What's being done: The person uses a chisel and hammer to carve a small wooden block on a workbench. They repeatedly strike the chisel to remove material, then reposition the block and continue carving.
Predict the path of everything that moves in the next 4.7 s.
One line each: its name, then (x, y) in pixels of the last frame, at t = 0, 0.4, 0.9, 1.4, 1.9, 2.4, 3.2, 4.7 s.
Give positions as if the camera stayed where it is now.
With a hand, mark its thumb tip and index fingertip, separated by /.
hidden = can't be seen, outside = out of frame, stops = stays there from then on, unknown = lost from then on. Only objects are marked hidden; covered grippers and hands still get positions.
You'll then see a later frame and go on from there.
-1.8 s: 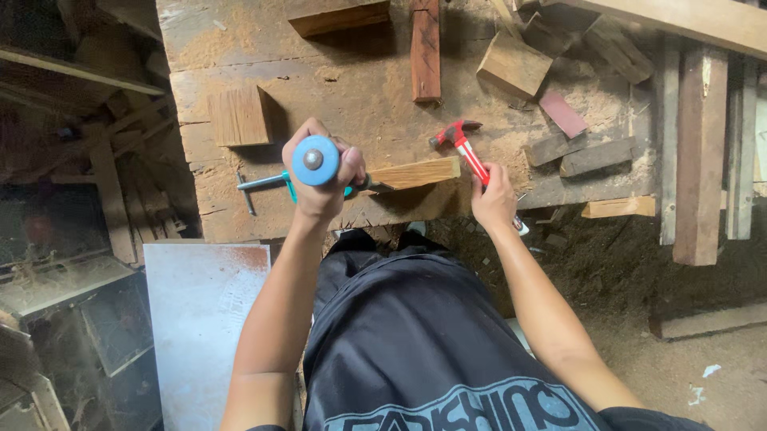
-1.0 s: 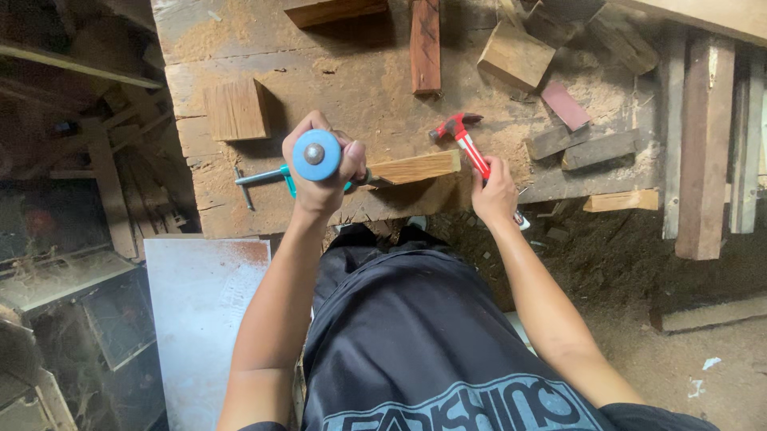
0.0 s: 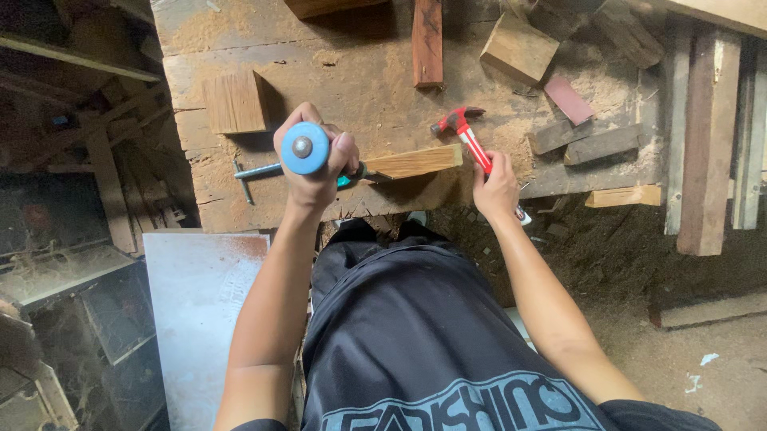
chisel with blue-capped handle: (324, 158) (361, 171) (361, 172) (327, 164) (322, 174) (420, 134) (417, 124) (418, 131)
pale chamfered wooden block: (415, 163) (423, 177) (410, 185) (405, 170) (401, 171) (436, 165) (415, 167) (407, 166)
left hand: (349, 136)/(325, 141) (391, 150)/(370, 157) (389, 150)/(368, 157) (347, 138)/(323, 145) (337, 154)/(321, 159) (401, 167)/(394, 101) (379, 189)/(377, 162) (377, 189)/(374, 160)
right hand: (477, 164)/(488, 153) (477, 165)/(486, 154) (432, 216)/(412, 174) (428, 184)/(416, 155) (397, 198)/(397, 153) (403, 178)/(404, 172) (395, 181)/(396, 170) (394, 178)/(395, 167)

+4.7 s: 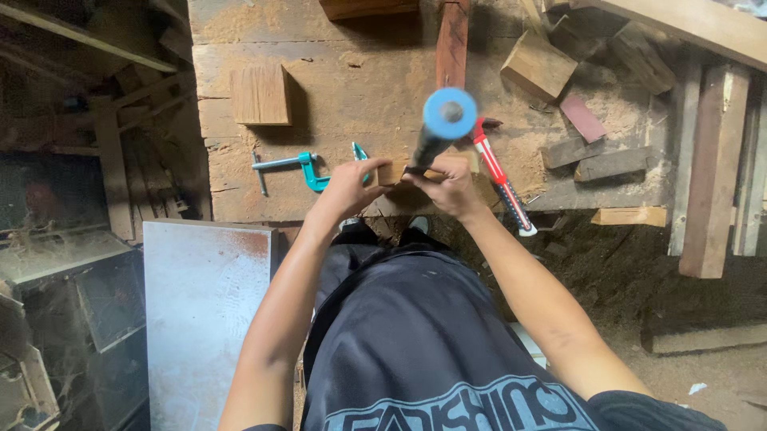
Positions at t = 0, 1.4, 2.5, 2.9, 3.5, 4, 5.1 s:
chisel with blue-capped handle: (435, 135) (439, 106) (444, 22) (445, 14) (380, 69) (364, 49) (408, 75)
red claw hammer: (494, 168) (494, 168) (494, 168) (494, 168) (494, 168) (494, 168) (504, 129)
pale chamfered wooden block: (422, 169) (392, 157) outside stops
left hand: (388, 190)/(388, 161) (372, 187)/(368, 188) (397, 39)/(396, 48) (401, 32)/(394, 43) (365, 58)/(355, 50) (368, 47)/(352, 57) (434, 88)/(422, 95)
right hand: (407, 179)/(409, 169) (429, 168)/(433, 164) (456, 90)/(461, 92) (464, 79)/(464, 77) (439, 90)/(434, 85) (425, 84)/(429, 59) (493, 147)/(507, 139)

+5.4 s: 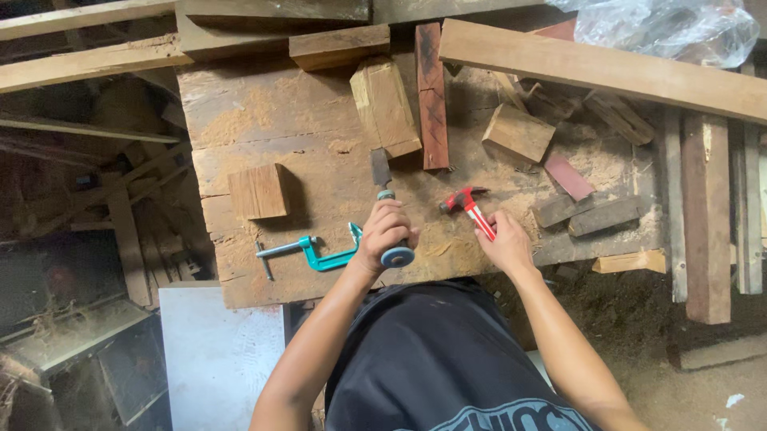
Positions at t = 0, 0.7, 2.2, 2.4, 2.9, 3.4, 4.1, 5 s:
red claw hammer: (484, 224) (491, 243) (423, 360) (439, 380) (432, 385) (428, 388) (443, 407) (434, 392)
left hand: (417, 226)/(407, 234) (411, 221)/(405, 224) (415, 219)/(404, 222) (414, 220)/(404, 221) (413, 216)/(402, 220) (413, 217)/(402, 220) (413, 219)/(403, 219) (410, 230)/(401, 225)
right hand: (477, 232)/(490, 224) (473, 232)/(479, 227) (442, 293)/(456, 293) (444, 296)/(453, 297) (442, 297)/(453, 299) (447, 297)/(452, 296) (447, 298)/(458, 302) (448, 296)/(455, 296)

